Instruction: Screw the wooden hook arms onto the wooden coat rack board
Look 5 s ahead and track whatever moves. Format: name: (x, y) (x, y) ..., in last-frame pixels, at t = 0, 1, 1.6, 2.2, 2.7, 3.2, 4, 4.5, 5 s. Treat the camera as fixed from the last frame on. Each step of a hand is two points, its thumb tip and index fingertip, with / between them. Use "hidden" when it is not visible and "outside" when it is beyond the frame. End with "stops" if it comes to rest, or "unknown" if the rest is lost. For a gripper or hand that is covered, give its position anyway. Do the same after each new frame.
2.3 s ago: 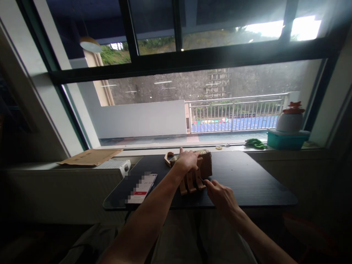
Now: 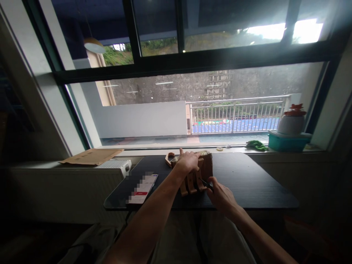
black-handled screwdriver: (208, 186) (207, 185) (207, 181) stops
right hand: (211, 190)/(207, 182) (211, 190)/(208, 185) (211, 183)/(209, 181) stops

